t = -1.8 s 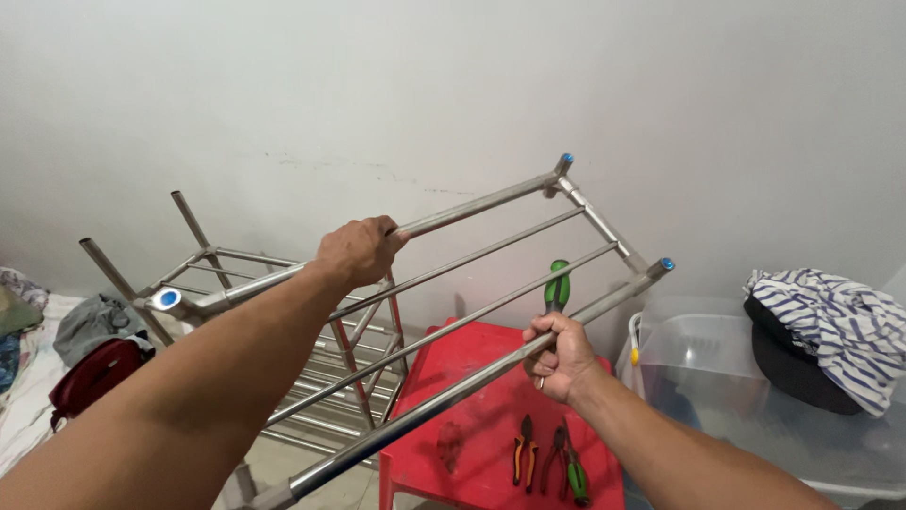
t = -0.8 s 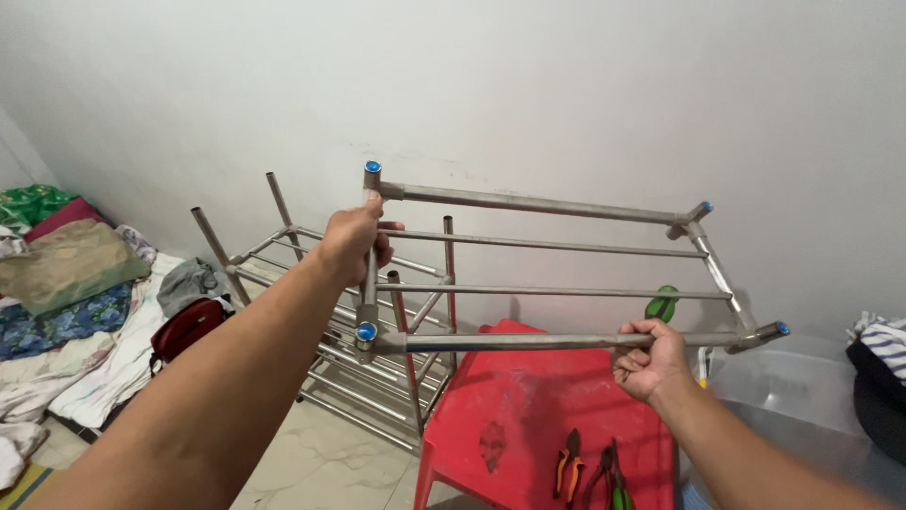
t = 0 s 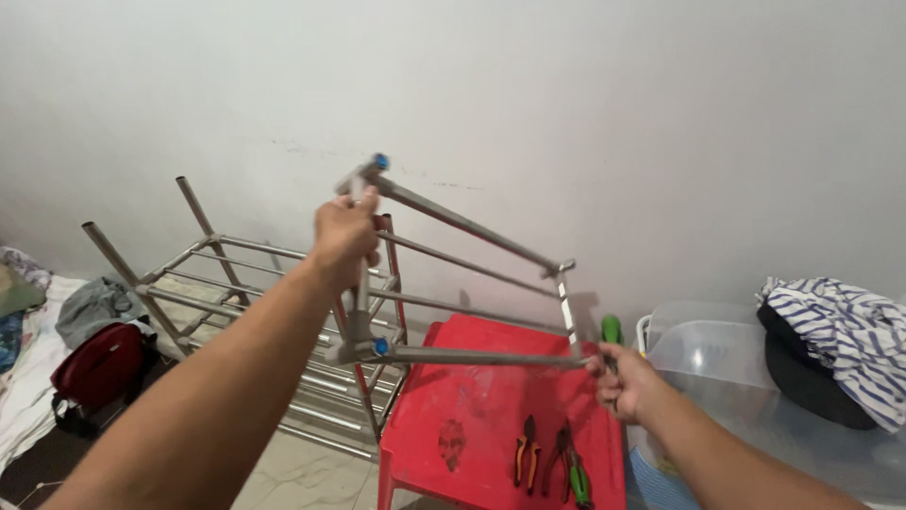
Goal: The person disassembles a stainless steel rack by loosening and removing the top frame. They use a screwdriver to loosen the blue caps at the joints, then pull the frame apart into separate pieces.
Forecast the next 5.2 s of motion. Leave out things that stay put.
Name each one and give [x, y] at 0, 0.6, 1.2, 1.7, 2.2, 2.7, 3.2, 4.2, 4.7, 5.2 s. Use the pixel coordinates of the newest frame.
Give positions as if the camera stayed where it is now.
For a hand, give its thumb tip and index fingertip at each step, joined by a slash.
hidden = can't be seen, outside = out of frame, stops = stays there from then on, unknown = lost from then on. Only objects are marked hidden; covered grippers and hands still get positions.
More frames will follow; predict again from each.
steel rack shelf frame: [467, 295] [472, 307] [451, 308] [466, 307] [477, 314] [485, 322] [501, 327] [507, 328] [501, 327] [500, 331]
green-handled screwdriver: [612, 351] [585, 281] [569, 269] [583, 276] [570, 270] [504, 256] [530, 226] [519, 219] stops
steel tube with blue-capped corner joints: [474, 229] [488, 250] [475, 249] [487, 238] [506, 249] [509, 255] [529, 261] [548, 257] stops
left hand: [375, 189]/[377, 205] [451, 205]/[448, 215] [450, 214]/[450, 215] [409, 193]/[409, 208] [412, 193]/[418, 218] [418, 201]/[435, 215] [409, 201]/[431, 213] [405, 204]/[429, 218] [403, 216]/[415, 230] [417, 198]/[418, 221]
right hand: [602, 346]/[598, 356] [578, 280]/[566, 287] [564, 270]/[550, 275] [568, 276]/[570, 282] [556, 273]/[551, 273] [512, 247]/[500, 261] [501, 229]/[505, 221] [496, 226]/[496, 222] [493, 223]/[492, 216] [499, 219]/[498, 212]

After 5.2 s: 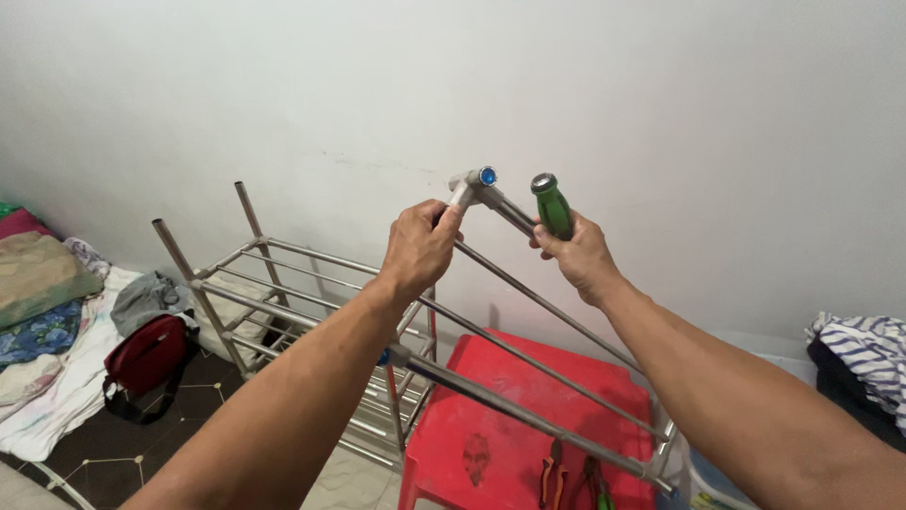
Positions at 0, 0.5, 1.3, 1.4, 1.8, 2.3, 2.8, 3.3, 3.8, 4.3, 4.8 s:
steel rack shelf frame: [531, 343] [538, 351] [528, 362] [529, 362] [523, 351] [516, 345] [499, 294] [509, 294] [484, 307] [417, 332] [415, 325]
green-handled screwdriver: [559, 228] [565, 236] [564, 246] [566, 246] [562, 230] [569, 231] [717, 258] [755, 277] [709, 260] [615, 257] [601, 251]
steel tube with blue-capped corner joints: [580, 269] [583, 281] [573, 290] [574, 290] [581, 281] [580, 293] [531, 214] [513, 207] [480, 223] [394, 257] [376, 248]
left hand: [457, 207]/[455, 229] [465, 210]/[460, 232] [475, 207]/[468, 218] [476, 207]/[467, 215] [470, 192]/[461, 202] [484, 179]/[473, 177] [369, 150]/[376, 166] [320, 207]/[333, 219] [332, 250]/[264, 241] [555, 241]/[529, 204] [493, 238]/[490, 217]
right hand: [535, 231]/[534, 224] [540, 237]/[539, 232] [541, 245]/[540, 237] [542, 245]/[540, 237] [539, 233]/[538, 226] [544, 232]/[545, 227] [686, 262]/[697, 251] [729, 270]/[721, 279] [683, 249]/[678, 260] [586, 251]/[589, 257] [571, 243]/[571, 247]

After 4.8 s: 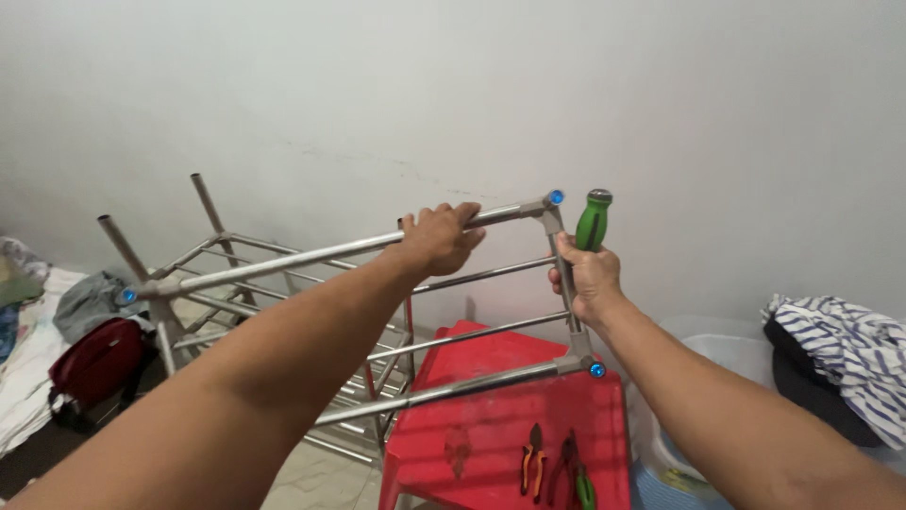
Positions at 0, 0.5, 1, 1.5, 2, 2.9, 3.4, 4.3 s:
steel rack shelf frame: [403, 323] [365, 293] [338, 296] [336, 283] [316, 284] [336, 301] [377, 271] [396, 254]
green-handled screwdriver: [587, 244] [584, 221] [554, 203] [529, 172] [530, 155] [555, 198] [643, 205] [671, 215]
steel tube with blue-capped corner joints: [361, 245] [333, 201] [289, 207] [238, 196] [225, 190] [278, 204] [361, 143] [395, 121]
left hand: [482, 232]/[477, 211] [433, 191]/[436, 186] [479, 181]/[445, 174] [482, 142]/[442, 143] [477, 128]/[439, 129] [448, 175]/[432, 142] [132, 166]/[36, 134] [118, 118]/[94, 125]
right hand: [559, 236]/[558, 240] [557, 210]/[551, 220] [524, 190]/[520, 198] [496, 163]/[490, 166] [491, 149]/[482, 151] [519, 178]/[514, 183] [625, 178]/[606, 184] [652, 186]/[639, 191]

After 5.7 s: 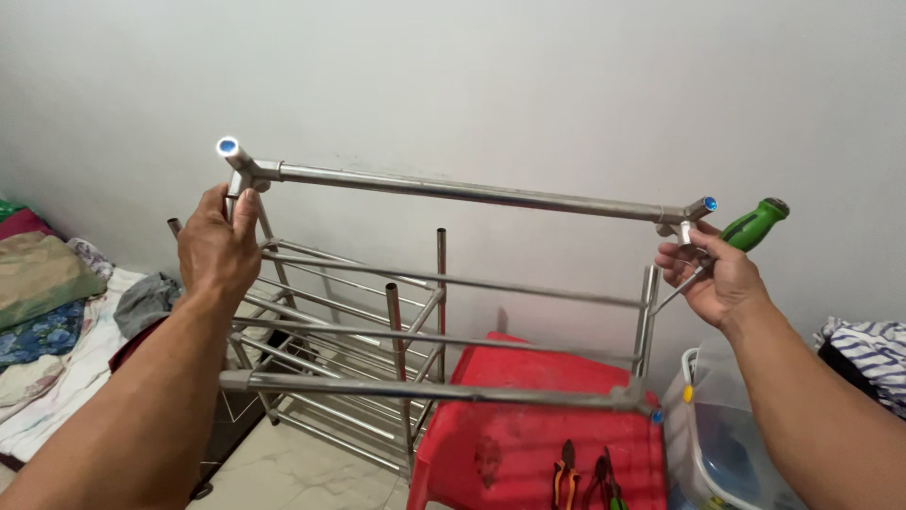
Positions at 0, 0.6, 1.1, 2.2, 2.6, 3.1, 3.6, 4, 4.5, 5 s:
steel rack shelf frame: [446, 315] [444, 353] [443, 349] [442, 363] [479, 368] [501, 389] [502, 383] [495, 389] [485, 404] [486, 415]
green-handled screwdriver: [725, 249] [718, 287] [716, 306] [730, 355] [735, 374] [736, 380] [731, 382] [727, 389] [705, 402] [681, 420]
steel tube with blue-capped corner joints: [470, 193] [483, 222] [485, 231] [579, 226] [625, 283] [637, 310] [644, 316] [638, 324] [612, 345] [591, 357]
left hand: [250, 193]/[242, 195] [275, 203]/[271, 209] [285, 200]/[282, 207] [364, 217]/[333, 215] [420, 234]/[384, 254] [417, 260]/[378, 283] [415, 269]/[378, 304] [406, 280]/[370, 324] [403, 298]/[367, 328] [386, 334]/[358, 375]
right hand: [695, 234]/[686, 227] [689, 241]/[693, 258] [702, 247]/[688, 281] [741, 308]/[728, 335] [735, 330]/[723, 360] [731, 341]/[727, 370] [731, 341]/[727, 372] [725, 347]/[721, 376] [701, 363]/[701, 386] [680, 386]/[675, 400]

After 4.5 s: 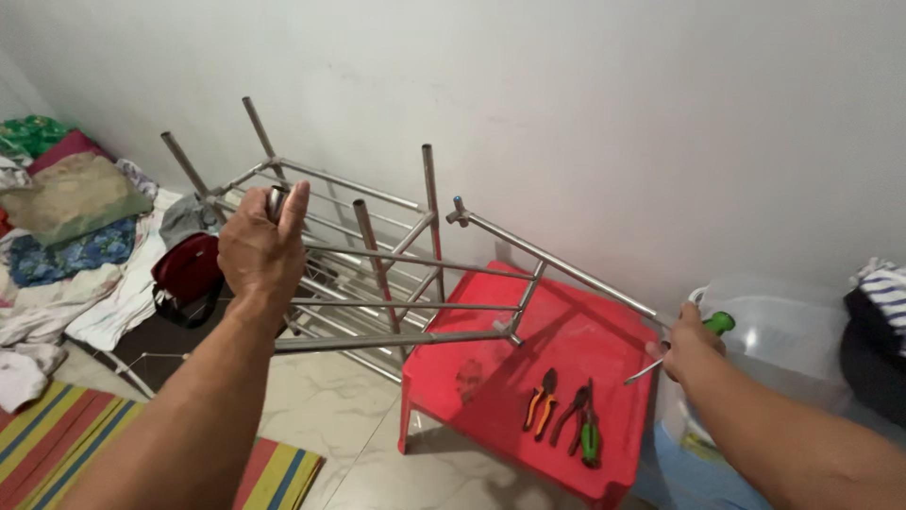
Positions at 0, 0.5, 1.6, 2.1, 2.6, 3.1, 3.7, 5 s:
steel rack shelf frame: [399, 305] [416, 321] [422, 325] [436, 326] [458, 315] [474, 290] [539, 316] [607, 289]
green-handled screwdriver: [687, 344] [666, 363] [636, 388] [646, 395] [671, 384] [692, 321] [608, 252] [627, 219]
steel tube with blue-capped corner joints: [563, 266] [557, 282] [557, 314] [554, 324] [529, 342] stops
left hand: [305, 187]/[280, 217] [308, 229]/[282, 266] [292, 263]/[280, 303] [300, 266]/[297, 298] [307, 241]/[299, 285] [316, 204]/[305, 254] [355, 183]/[350, 233] [420, 230]/[396, 175]
right hand: [688, 302]/[688, 328] [671, 328]/[666, 342] [643, 353]/[637, 370] [648, 364]/[637, 384] [662, 351]/[655, 370] [661, 307]/[676, 314] [563, 260]/[586, 242] [584, 238]/[617, 228]

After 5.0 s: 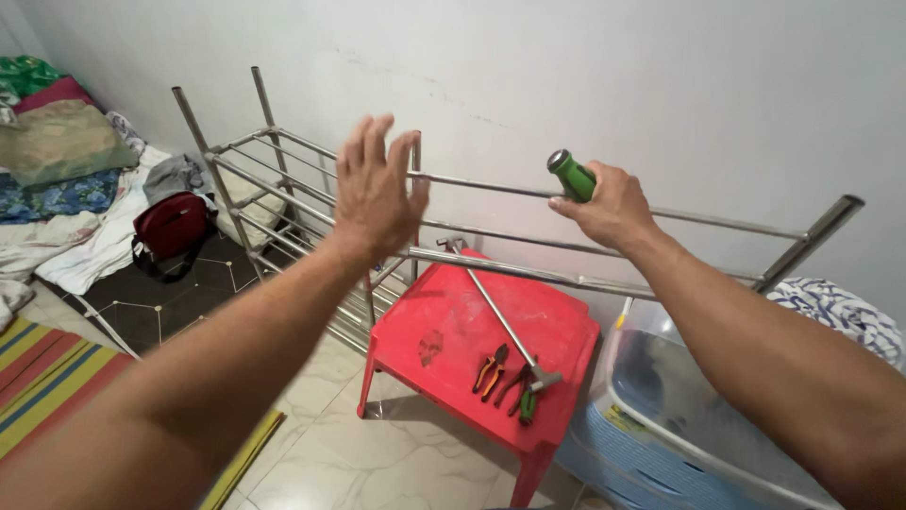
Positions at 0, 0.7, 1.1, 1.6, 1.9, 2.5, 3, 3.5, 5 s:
steel rack shelf frame: [566, 246] [572, 238] [575, 249] [573, 244] [547, 230] [442, 235] [468, 236] [488, 232] [533, 235]
green-handled screwdriver: [586, 191] [600, 172] [597, 179] [614, 171] [617, 177] [601, 148] [548, 70] [551, 103] [555, 113]
left hand: [423, 183]/[409, 134] [383, 132]/[370, 139] [370, 146]/[385, 167] [374, 192]/[395, 207] [354, 176]/[371, 197] [355, 52]/[331, 44] [466, 83]/[449, 62] [497, 110]/[460, 75] [520, 125]/[507, 115]
right hand: [552, 204]/[579, 198] [564, 190]/[587, 184] [562, 197]/[585, 188] [573, 189]/[594, 184] [574, 180]/[591, 178] [559, 146]/[574, 149] [505, 94]/[527, 80] [518, 129]/[540, 117] [531, 129]/[548, 124]

